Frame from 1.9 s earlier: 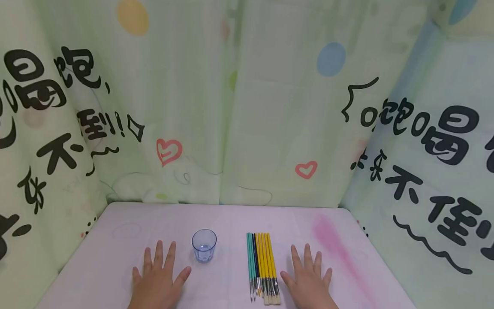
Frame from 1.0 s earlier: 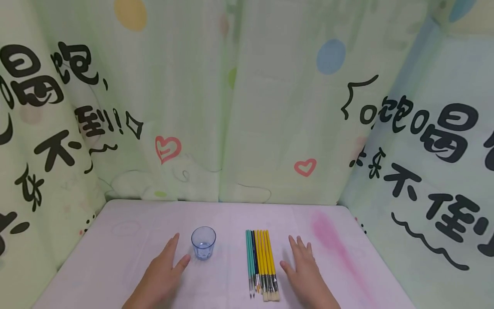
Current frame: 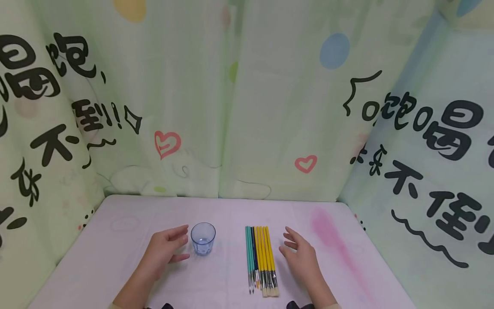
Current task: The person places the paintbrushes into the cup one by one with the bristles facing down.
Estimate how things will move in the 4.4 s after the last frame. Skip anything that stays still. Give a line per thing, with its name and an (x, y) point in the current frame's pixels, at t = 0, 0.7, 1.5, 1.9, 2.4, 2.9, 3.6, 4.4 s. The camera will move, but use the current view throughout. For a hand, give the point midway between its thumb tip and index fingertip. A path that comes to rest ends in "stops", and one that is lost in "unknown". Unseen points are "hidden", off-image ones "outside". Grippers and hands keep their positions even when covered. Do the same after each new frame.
right hand: (289, 234) (283, 237) (277, 237) (275, 236) (275, 237) (274, 237) (273, 236) (276, 233)

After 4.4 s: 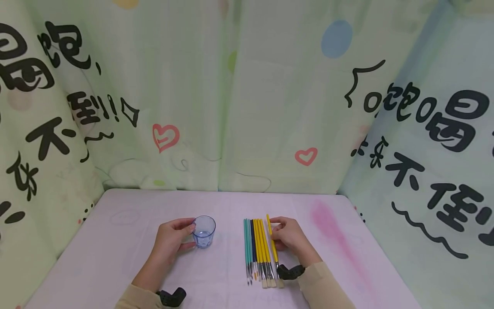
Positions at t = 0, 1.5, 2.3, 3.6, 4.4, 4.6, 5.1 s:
yellow paintbrush: (274, 249) (254, 231) (234, 220) (215, 197) (206, 205) (204, 208) (201, 212)
right hand: (276, 226) (258, 205) (242, 196) (226, 176) (214, 186) (212, 189) (208, 193)

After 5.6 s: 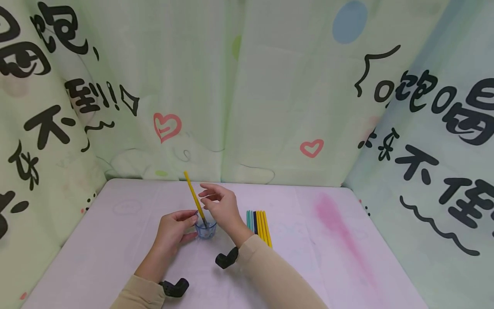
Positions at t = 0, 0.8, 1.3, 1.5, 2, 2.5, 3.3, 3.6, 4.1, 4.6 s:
right hand: (209, 190) (222, 190) (235, 195) (241, 196) (252, 203) (264, 207) (275, 218) (276, 221) (274, 224) (274, 226)

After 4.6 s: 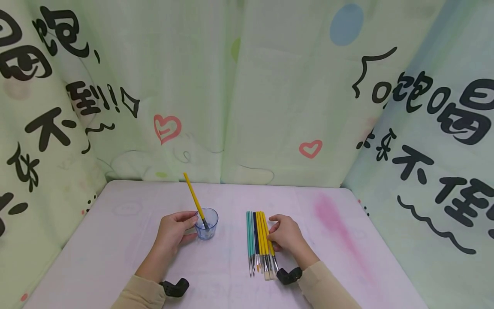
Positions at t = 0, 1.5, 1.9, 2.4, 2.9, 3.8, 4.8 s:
yellow paintbrush: (270, 245) (271, 245) (271, 244) (271, 243) (270, 238) (261, 230) (243, 210)
right hand: (274, 226) (273, 228) (273, 228) (274, 226) (273, 219) (265, 209) (251, 192)

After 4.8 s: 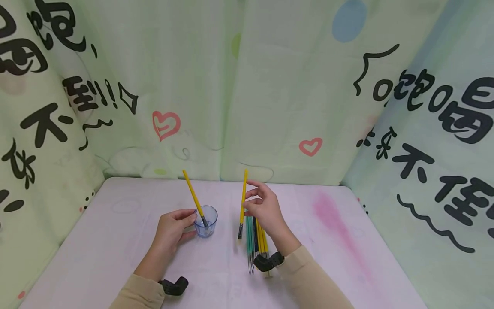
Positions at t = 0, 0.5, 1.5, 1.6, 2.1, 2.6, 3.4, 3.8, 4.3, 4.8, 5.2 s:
yellow paintbrush: (242, 209) (231, 200) (220, 186) (219, 186) (216, 191) (212, 197) (200, 200) stops
right hand: (251, 190) (241, 183) (231, 173) (231, 173) (225, 179) (220, 185) (219, 193) (226, 194) (236, 196) (245, 199) (255, 200)

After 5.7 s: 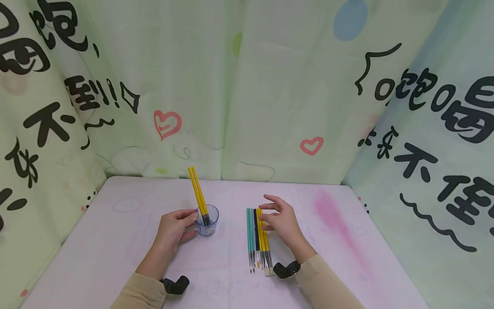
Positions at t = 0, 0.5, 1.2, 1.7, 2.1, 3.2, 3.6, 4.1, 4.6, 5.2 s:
yellow paintbrush: (266, 242) (266, 242) (266, 242) (266, 241) (267, 241) (270, 240) (270, 238) (266, 230) (261, 223) (252, 217)
right hand: (267, 203) (272, 211) (271, 220) (269, 223) (270, 224) (270, 222) (271, 219) (270, 212) (266, 203) (259, 198)

